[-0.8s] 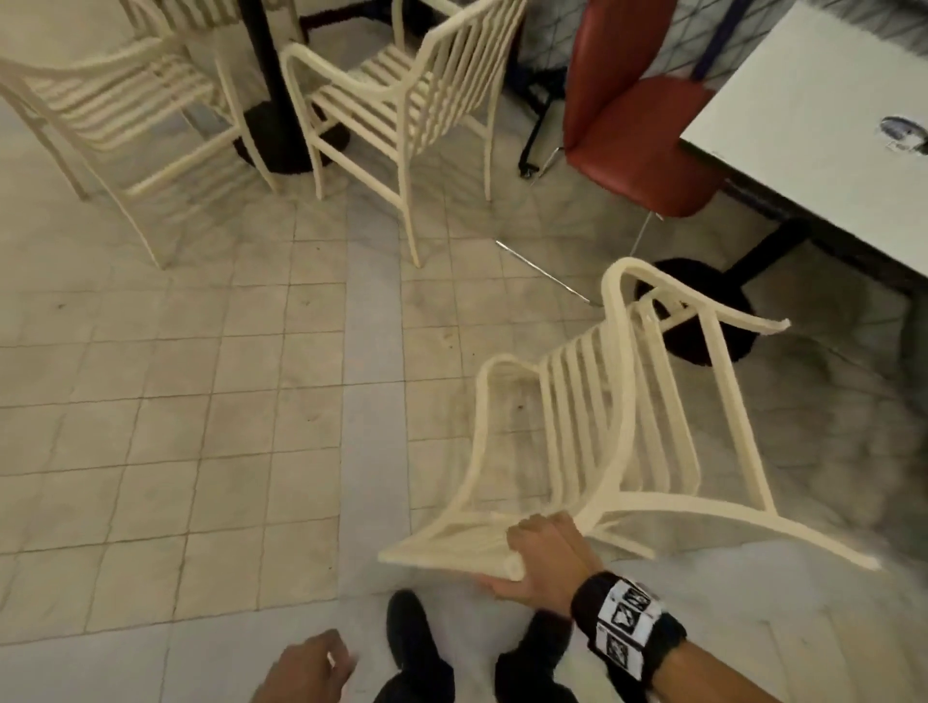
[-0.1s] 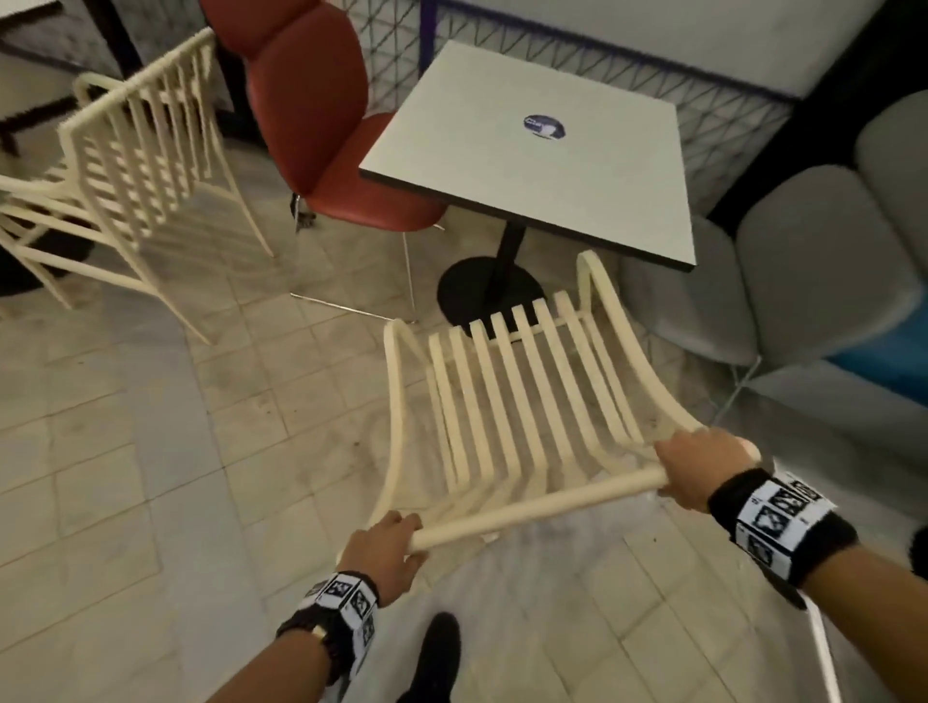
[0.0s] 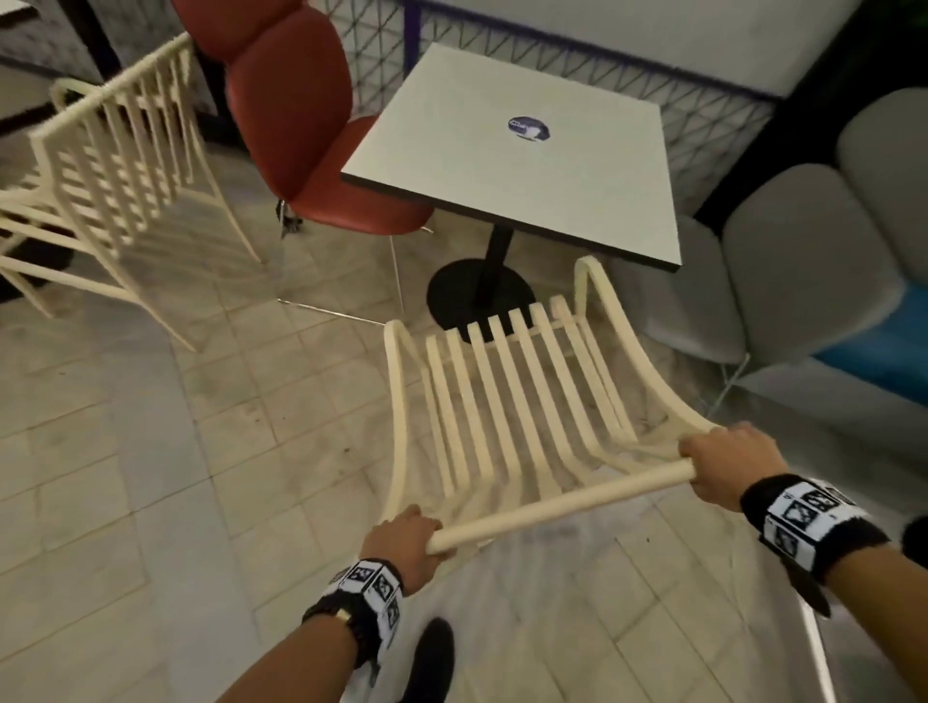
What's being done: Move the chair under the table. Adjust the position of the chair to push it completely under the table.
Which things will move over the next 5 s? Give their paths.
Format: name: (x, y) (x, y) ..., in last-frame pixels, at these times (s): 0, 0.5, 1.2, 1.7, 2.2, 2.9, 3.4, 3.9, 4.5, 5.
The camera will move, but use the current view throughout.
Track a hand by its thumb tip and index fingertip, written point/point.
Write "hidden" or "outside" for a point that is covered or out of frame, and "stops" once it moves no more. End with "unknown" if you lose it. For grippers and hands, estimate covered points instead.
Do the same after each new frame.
white slatted armchair: (522, 420) (509, 409) (486, 414) (479, 340) (474, 264) (478, 262) (496, 267) (502, 265) (492, 274) (493, 262)
left hand: (454, 550)/(439, 540) (403, 463)/(385, 447) (383, 493)/(378, 473) (397, 379)/(405, 372) (410, 291)/(414, 288) (423, 292)/(427, 289) (401, 290)/(402, 287) (401, 288)/(405, 285) (394, 310)/(398, 303) (406, 290)/(402, 285)
right hand: (693, 472)/(686, 462) (635, 498)/(638, 493) (591, 543)/(570, 524) (590, 434)/(574, 424) (582, 342)/(572, 337) (586, 332)/(581, 326) (595, 339)/(600, 332) (599, 338)/(603, 336) (596, 359)/(598, 359) (594, 332)/(601, 331)

